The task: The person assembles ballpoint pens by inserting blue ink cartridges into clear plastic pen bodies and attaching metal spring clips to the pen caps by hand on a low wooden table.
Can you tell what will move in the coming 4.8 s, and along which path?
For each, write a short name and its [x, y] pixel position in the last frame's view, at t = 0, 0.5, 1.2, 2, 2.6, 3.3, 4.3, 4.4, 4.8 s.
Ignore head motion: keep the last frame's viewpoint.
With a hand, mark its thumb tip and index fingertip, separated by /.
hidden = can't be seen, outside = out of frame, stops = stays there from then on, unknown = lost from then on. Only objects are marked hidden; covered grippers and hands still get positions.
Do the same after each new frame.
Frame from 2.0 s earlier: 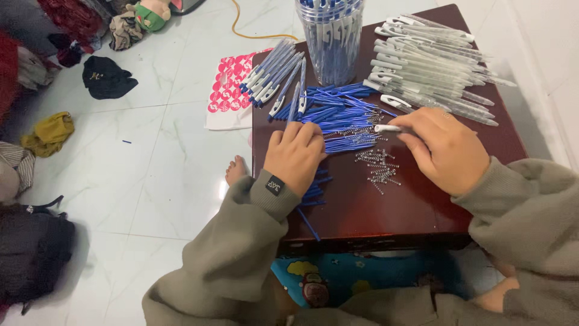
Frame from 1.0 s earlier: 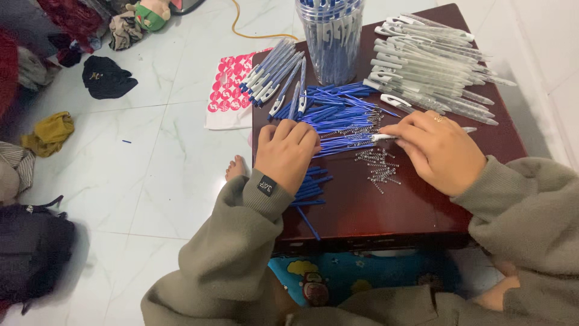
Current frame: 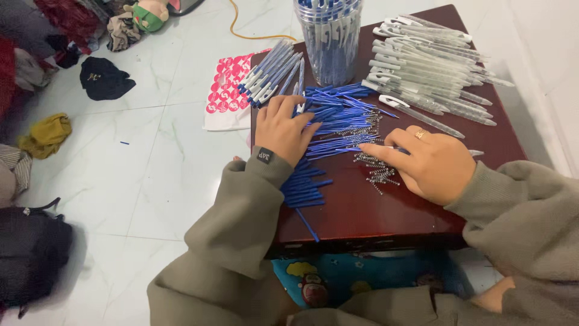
clear pen body with white clip: [429, 150] [429, 150] [445, 145] [425, 144] [414, 159] [274, 88] [279, 89] stops
clear pen body with white clip: [421, 117] [421, 117] [421, 117] [421, 117] [421, 117] [419, 115] [414, 129] [413, 129] [409, 135]
blue plastic pen plunger: hidden hidden [318, 126] [356, 156] [358, 167] hidden hidden hidden hidden
left hand: [320, 122]/[312, 118] [308, 111]/[308, 123] [320, 125]/[315, 125] [360, 162]/[324, 166] [371, 170]/[343, 170] [264, 108]/[250, 110] [356, 158]/[347, 159] [354, 159]/[348, 158] [349, 156]/[343, 158]
right hand: [403, 154]/[363, 147] [402, 151]/[364, 147] [407, 131]/[384, 121] [396, 149]/[389, 138] [386, 170]/[380, 158] [411, 128]/[416, 110] [397, 130]/[402, 132] [395, 133]/[400, 134] [392, 141]/[394, 138]

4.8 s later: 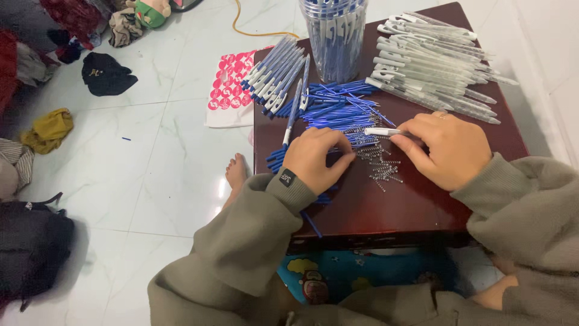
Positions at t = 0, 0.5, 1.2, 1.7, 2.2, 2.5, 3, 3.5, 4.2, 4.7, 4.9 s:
clear pen body with white clip: [413, 133] [413, 136] [417, 129] [422, 136] [423, 138] [419, 141] [427, 145] [438, 146] [442, 141] stops
blue ink cartridge: hidden hidden hidden hidden [347, 139] [352, 141] [359, 144] hidden hidden hidden hidden
left hand: [353, 154]/[347, 155] [352, 152]/[347, 151] [335, 154]/[323, 151] [324, 135]/[323, 149] [323, 132]/[317, 142] [327, 134]/[328, 149] [354, 149]/[353, 147] [309, 115]/[309, 107] [316, 129]/[309, 131] [309, 127]/[303, 126] [311, 126]/[304, 127]
right hand: [396, 139]/[398, 136] [395, 141]/[395, 137] [418, 126]/[400, 114] [405, 132]/[391, 126] [401, 142]/[379, 129] [395, 150]/[369, 138] [397, 154]/[363, 146] [409, 145]/[371, 135] [413, 133]/[383, 120] [411, 129]/[386, 123] [412, 133]/[386, 127]

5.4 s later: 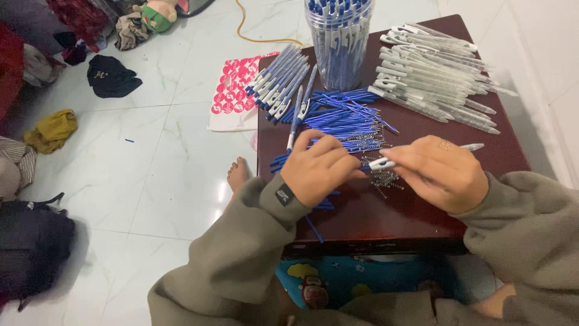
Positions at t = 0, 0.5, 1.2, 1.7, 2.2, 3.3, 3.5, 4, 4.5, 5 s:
clear pen body with white clip: [425, 156] [408, 159] [283, 87] hidden hidden hidden hidden hidden hidden hidden
clear pen body with white clip: hidden hidden hidden hidden [430, 110] [392, 141] [399, 147] [417, 134] [432, 135] [431, 136]
clear pen body with white clip: [408, 105] [408, 105] [408, 105] [404, 110] [403, 117] stops
blue ink cartridge: hidden hidden hidden hidden hidden [349, 154] [349, 154] [351, 158] [353, 143] [354, 142]
left hand: [369, 169]/[350, 165] [358, 157]/[349, 162] [265, 113]/[254, 108] [351, 165]/[348, 154] [348, 156]/[344, 156] [343, 143]/[342, 141] [349, 147]/[345, 140] [339, 160]/[329, 157] [317, 138]/[322, 153] [321, 138]/[325, 154]
right hand: [396, 166]/[387, 153] [386, 164]/[382, 149] [418, 132]/[423, 111] [419, 130]/[426, 114] [440, 122]/[437, 120] [400, 140]/[410, 143] [396, 153]/[379, 141] [404, 138]/[392, 115] [397, 141]/[388, 131] [396, 142]/[388, 131]

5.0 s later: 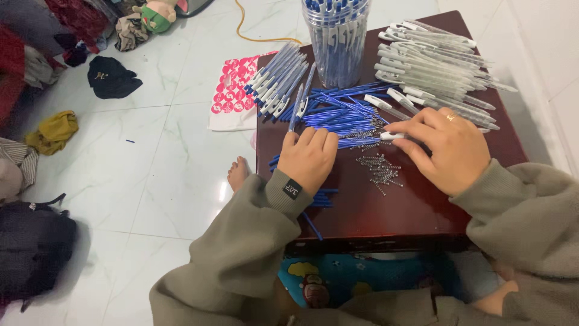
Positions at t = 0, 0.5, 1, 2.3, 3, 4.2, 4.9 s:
clear pen body with white clip: [432, 133] [424, 150] [438, 145] [450, 143] [451, 141] [422, 161] [421, 161]
blue plastic pen plunger: hidden hidden hidden [322, 116] [322, 115] [369, 164] [367, 164]
left hand: [321, 136]/[325, 152] [356, 144]/[349, 153] [324, 128]/[321, 117] [321, 118]/[318, 116] [318, 118]/[318, 118] [375, 168]/[363, 162] [376, 171]/[354, 165]
right hand: [396, 140]/[388, 129] [398, 154]/[364, 149] [407, 151]/[375, 136] [419, 130]/[393, 117] [420, 131]/[394, 116] [397, 168]/[385, 142] [395, 168]/[386, 146]

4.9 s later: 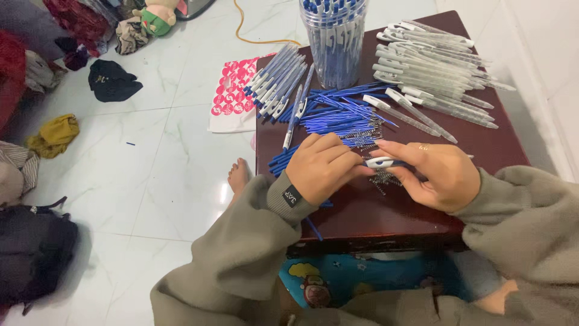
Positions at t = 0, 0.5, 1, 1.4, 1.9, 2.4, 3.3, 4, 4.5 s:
clear pen body with white clip: [418, 160] [388, 148] [286, 81] [285, 84] hidden hidden hidden hidden hidden
clear pen body with white clip: [402, 116] [402, 116] [402, 116] [406, 113] [417, 106] [412, 117] [401, 141] [417, 133] [423, 131]
left hand: [374, 171]/[352, 165] [340, 151]/[334, 156] [254, 94]/[252, 95] [269, 104]/[264, 110] [357, 166]/[355, 150] [353, 153]/[347, 154] [355, 152]/[349, 153] [321, 135]/[320, 152] [319, 135]/[322, 148]
right hand: [393, 168]/[383, 146] [389, 159]/[394, 112] [421, 125]/[425, 107] [426, 123]/[422, 106] [446, 124]/[436, 103] [413, 120]/[415, 125] [411, 141]/[378, 138] [404, 135]/[400, 127] [405, 136]/[385, 127]

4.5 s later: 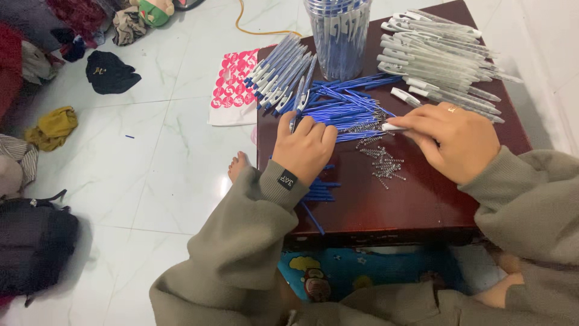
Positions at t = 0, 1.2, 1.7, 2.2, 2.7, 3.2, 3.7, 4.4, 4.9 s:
clear pen body with white clip: [430, 126] [449, 135] [460, 129] [460, 130] [456, 133] [443, 144] [396, 137] [291, 75] [290, 76]
blue plastic pen plunger: hidden hidden hidden [336, 110] [343, 120] [369, 150] hidden hidden hidden
left hand: [321, 128]/[325, 143] [339, 116]/[336, 116] [337, 103]/[332, 114] [335, 103]/[331, 111] [328, 111]/[334, 122] [366, 147]/[351, 150] [331, 131]/[337, 137] [269, 101]/[260, 90] [359, 149]/[350, 140]
right hand: [409, 131]/[389, 121] [420, 135]/[385, 118] [425, 119]/[400, 104] [425, 121]/[400, 107] [422, 128]/[390, 120] [411, 149]/[403, 141] [393, 144]/[412, 107] [419, 120]/[427, 110] [422, 111]/[420, 108]

